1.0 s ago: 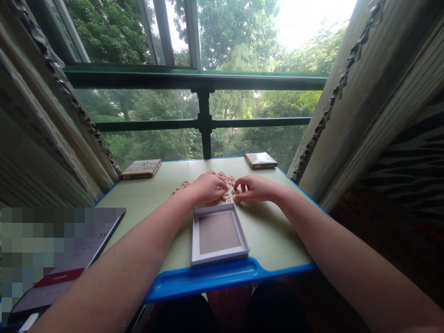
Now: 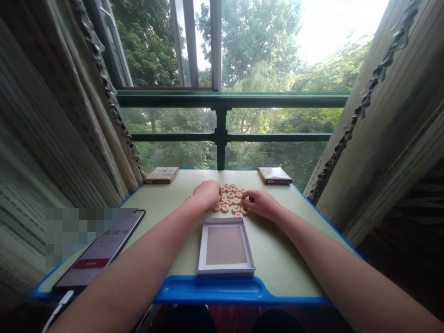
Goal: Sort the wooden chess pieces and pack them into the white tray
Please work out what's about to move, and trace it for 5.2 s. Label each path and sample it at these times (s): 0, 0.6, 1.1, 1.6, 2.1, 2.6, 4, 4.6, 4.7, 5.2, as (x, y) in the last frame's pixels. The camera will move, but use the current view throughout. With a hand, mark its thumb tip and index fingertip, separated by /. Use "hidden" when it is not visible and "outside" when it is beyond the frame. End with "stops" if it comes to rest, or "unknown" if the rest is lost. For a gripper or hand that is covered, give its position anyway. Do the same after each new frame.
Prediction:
left hand: (215, 198)/(220, 199) (203, 194)/(209, 190) (193, 196)/(193, 193) (195, 195)/(197, 194) (199, 194)/(199, 194) (200, 194)/(198, 193) (217, 200)/(216, 196) (212, 196)/(213, 194) (214, 196)/(214, 194) (218, 193)/(220, 194)
right hand: (242, 201)/(241, 203) (228, 224)/(223, 219) (229, 216)/(225, 219) (237, 202)/(234, 203) (244, 204)/(240, 203) (246, 203)/(241, 203) (241, 199)/(239, 196) (242, 196)/(240, 190) (241, 197)/(239, 191) (234, 201)/(231, 189)

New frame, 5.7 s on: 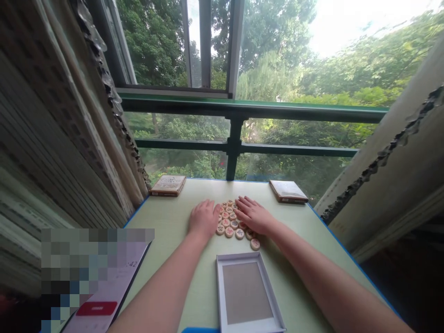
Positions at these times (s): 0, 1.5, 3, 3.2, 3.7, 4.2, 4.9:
left hand: (217, 204)/(215, 200) (228, 220)/(226, 218) (222, 207)/(218, 200) (218, 202)/(217, 199) (218, 203)/(218, 201) (216, 203)/(217, 203) (204, 203)/(206, 206)
right hand: (235, 210)/(233, 199) (252, 217)/(249, 214) (246, 210)/(244, 204) (245, 208)/(242, 202) (241, 214)/(237, 208) (242, 214)/(238, 208) (252, 208)/(246, 205)

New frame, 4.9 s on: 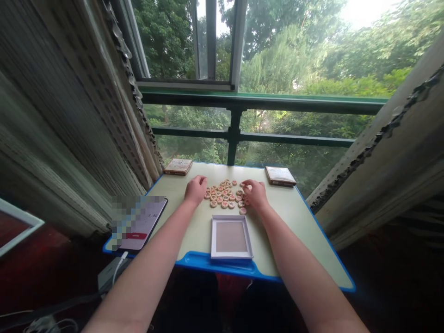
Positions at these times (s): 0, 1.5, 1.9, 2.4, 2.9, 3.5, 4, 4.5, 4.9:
left hand: (206, 179)/(208, 181) (214, 216)/(214, 218) (213, 215)/(212, 218) (210, 212)/(210, 216) stops
right hand: (245, 185)/(241, 183) (253, 194)/(249, 191) (250, 198)/(245, 195) (238, 199)/(233, 197) (251, 195)/(249, 190) stops

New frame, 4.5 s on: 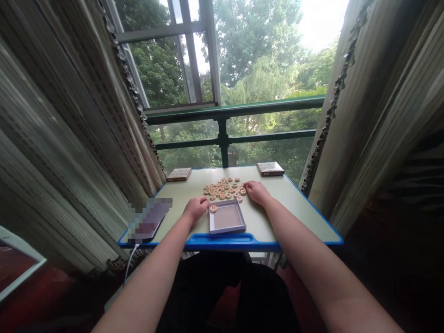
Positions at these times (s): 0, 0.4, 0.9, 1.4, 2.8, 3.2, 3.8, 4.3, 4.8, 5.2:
round wooden chess piece with red character: hidden hidden hidden hidden (224, 222) (218, 225) (214, 223) (213, 220) stops
left hand: (209, 204)/(210, 208) (209, 206)/(211, 208) (209, 205)/(211, 208) (208, 194)/(210, 199) (213, 206)/(212, 207) (213, 205)/(212, 206) stops
right hand: (247, 187)/(243, 187) (245, 185)/(242, 184) (237, 183)/(237, 180) (242, 181)/(238, 180) (228, 223)/(228, 220) (223, 225)/(224, 221) (214, 223)/(219, 220) (213, 219)/(219, 217) (217, 218)/(214, 217) (214, 217)/(214, 216)

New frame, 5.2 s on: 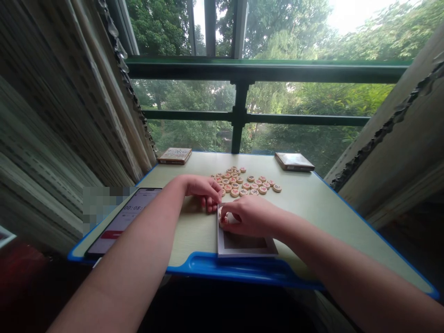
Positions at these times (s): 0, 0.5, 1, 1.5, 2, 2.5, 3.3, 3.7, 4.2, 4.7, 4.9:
left hand: (222, 204)/(217, 201) (221, 204)/(217, 202) (231, 195)/(218, 200) (232, 174)/(231, 172) (225, 172)/(226, 171) (226, 173)/(224, 176) (226, 177)/(224, 170) (224, 168)/(219, 165) (223, 169)/(220, 169) (216, 172)/(219, 169) (214, 171)/(215, 171)
right hand: (225, 224)/(224, 220) (233, 200)/(231, 198) (259, 179)/(256, 177) (246, 184)/(249, 183) (249, 178)/(248, 177) (250, 179)/(248, 181) (247, 186)/(247, 186) (245, 187)/(247, 188) (242, 187)/(242, 188) (239, 189)/(240, 189) (237, 192)/(239, 192)

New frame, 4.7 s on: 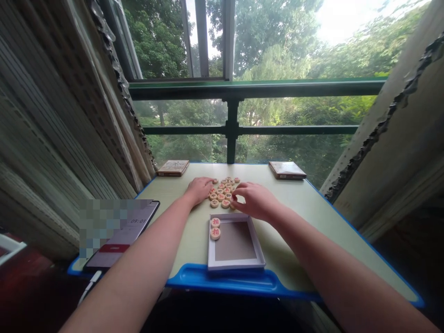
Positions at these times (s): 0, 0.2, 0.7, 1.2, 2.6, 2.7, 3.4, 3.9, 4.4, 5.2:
left hand: (211, 183)/(214, 181) (208, 183)/(210, 182) (212, 184)/(211, 185) (211, 180)/(210, 184) (207, 181)/(207, 180) (208, 182)/(209, 181) (206, 179)/(207, 178) (209, 183)/(209, 184) (222, 186)/(220, 189) (217, 183)/(218, 178)
right hand: (230, 201)/(232, 200) (228, 204)/(230, 203) (223, 218)/(221, 215) (218, 223)/(219, 220) (214, 223)/(212, 216) (215, 223)/(212, 216) (266, 162)/(262, 161) (265, 189)/(260, 185) (255, 201)/(252, 195) (262, 202)/(255, 196)

